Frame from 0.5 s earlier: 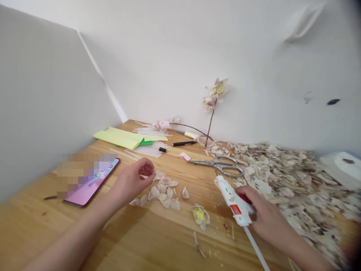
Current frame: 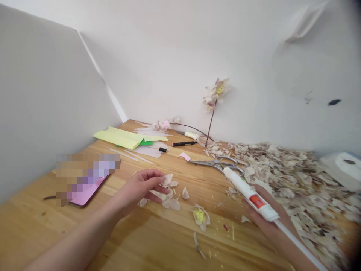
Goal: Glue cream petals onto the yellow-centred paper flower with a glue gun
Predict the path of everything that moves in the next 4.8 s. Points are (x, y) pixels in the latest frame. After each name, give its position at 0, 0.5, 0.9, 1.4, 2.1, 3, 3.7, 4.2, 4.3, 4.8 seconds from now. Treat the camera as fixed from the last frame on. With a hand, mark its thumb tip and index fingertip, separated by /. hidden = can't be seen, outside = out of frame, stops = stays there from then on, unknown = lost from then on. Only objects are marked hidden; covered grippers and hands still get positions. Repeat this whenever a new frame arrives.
white hot glue gun: (251, 196) (269, 204) (279, 205) (282, 207) (288, 212) (281, 230) (268, 214) (273, 213) (267, 214) (267, 214)
cream petal: (167, 180) (219, 207) (230, 203) (231, 204) (232, 205) (230, 202) (222, 199) (200, 173) (200, 174) (202, 176)
left hand: (168, 178)/(166, 180) (217, 209)/(222, 215) (195, 177)/(195, 184) (206, 184)/(201, 171) (238, 208)/(228, 205) (236, 207)/(231, 199) (233, 199)/(224, 196) (204, 172)/(201, 172) (204, 172)/(201, 172) (208, 175)/(204, 174)
right hand: (244, 201)/(243, 190) (233, 204)/(234, 194) (242, 199)/(249, 191) unknown

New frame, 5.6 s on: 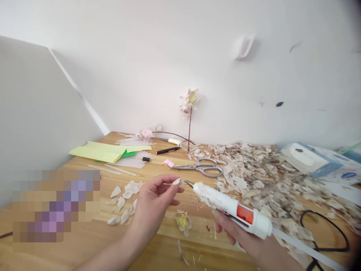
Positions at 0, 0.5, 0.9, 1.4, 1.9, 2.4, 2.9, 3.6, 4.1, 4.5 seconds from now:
white hot glue gun: (232, 209) (231, 209) (232, 211) (231, 211) (231, 209) (212, 203) (206, 215) stops
yellow-centred paper flower head: (183, 221) (183, 221) (183, 221) (183, 221) (183, 221) (183, 221) (183, 221) (183, 215) (200, 208) (205, 198)
cream petal: (177, 182) (176, 181) (177, 182) (177, 182) (176, 182) (174, 177) (166, 170) (170, 175) (172, 176) (174, 176)
left hand: (181, 181)/(180, 180) (181, 180)/(179, 179) (181, 181)/(180, 180) (182, 180)/(180, 179) (182, 181)/(180, 180) (176, 174)/(174, 176) (166, 168)/(167, 169) (171, 171)/(171, 174) (173, 173)/(172, 174) (174, 175)/(173, 176)
right hand: (214, 210)/(222, 230) (214, 210)/(225, 234) (213, 214)/(221, 230) (213, 214)/(221, 229) (214, 212)/(219, 226) (216, 212)/(214, 203) (223, 224)/(209, 208) (195, 214)/(191, 207) (200, 211)/(210, 195) (199, 205)/(213, 192)

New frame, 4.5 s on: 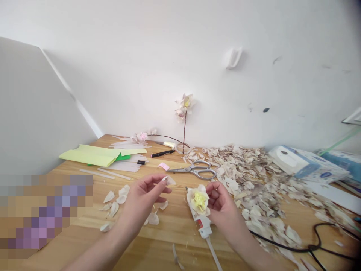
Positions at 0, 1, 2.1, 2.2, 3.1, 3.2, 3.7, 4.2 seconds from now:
yellow-centred paper flower head: (199, 201) (197, 223) (193, 218) (193, 218) (192, 217) stops
cream petal: (169, 180) (181, 199) (185, 205) stops
left hand: (169, 178)/(168, 179) (182, 200)/(183, 198) (189, 206)/(189, 206) stops
right hand: (194, 208)/(207, 194) (201, 219)/(205, 203) (201, 217)/(201, 204) (202, 216)/(201, 204) (202, 216)/(199, 205) (201, 216)/(199, 203) stops

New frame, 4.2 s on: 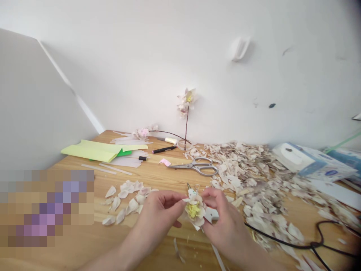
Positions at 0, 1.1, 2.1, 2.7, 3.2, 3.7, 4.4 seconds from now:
yellow-centred paper flower head: (193, 211) (198, 200) (202, 198) (198, 197) (175, 224) (173, 225) (172, 215)
cream petal: (187, 200) (191, 193) hidden hidden hidden hidden hidden
left hand: (191, 200)/(194, 202) (179, 208)/(183, 186) (183, 224)/(182, 187) (182, 206)/(177, 182) (122, 164)/(126, 161) (123, 175)/(122, 179) (117, 193)/(123, 192)
right hand: (201, 211)/(201, 197) (198, 206)/(207, 191) (195, 203)/(207, 186) (194, 205)/(204, 187) (193, 215)/(181, 203) (196, 220)/(179, 214) (203, 214)/(188, 213)

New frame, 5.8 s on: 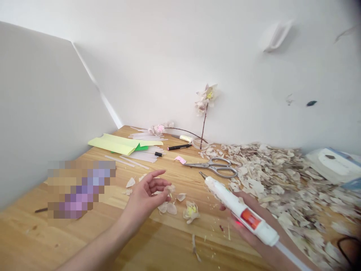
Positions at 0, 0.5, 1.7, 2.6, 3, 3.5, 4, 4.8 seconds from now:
white hot glue gun: (240, 210) (234, 212) (230, 219) (230, 218) (230, 217) stops
cream petal: (170, 189) (172, 193) (176, 196) stops
left hand: (173, 189)/(166, 172) (175, 189)/(171, 181) (182, 193)/(181, 191) stops
right hand: (230, 216)/(223, 206) (225, 220)/(236, 243) (223, 229)/(224, 239) (224, 227)/(226, 237) (223, 226)/(225, 233) (223, 224)/(228, 238) (223, 224)/(226, 237) (223, 223)/(225, 233)

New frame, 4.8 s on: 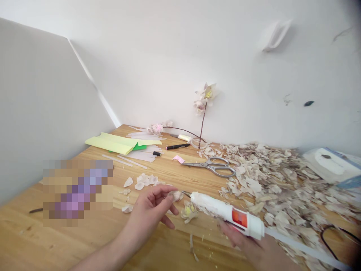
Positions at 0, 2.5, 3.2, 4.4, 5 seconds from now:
white hot glue gun: (227, 214) (224, 234) (218, 236) (220, 225) (220, 225)
yellow-centred paper flower head: (189, 212) (189, 212) (189, 212) (189, 212) (224, 205)
cream petal: (176, 196) (175, 193) (176, 194) (169, 189) (169, 179)
left hand: (179, 194)/(179, 191) (178, 191)/(178, 190) (177, 191)/(178, 189) (171, 188)/(170, 184) (172, 176)/(170, 174)
right hand: (221, 223)/(222, 232) (214, 229)/(215, 228) (216, 234)/(214, 230) (206, 220)/(204, 210) (219, 208)/(229, 198)

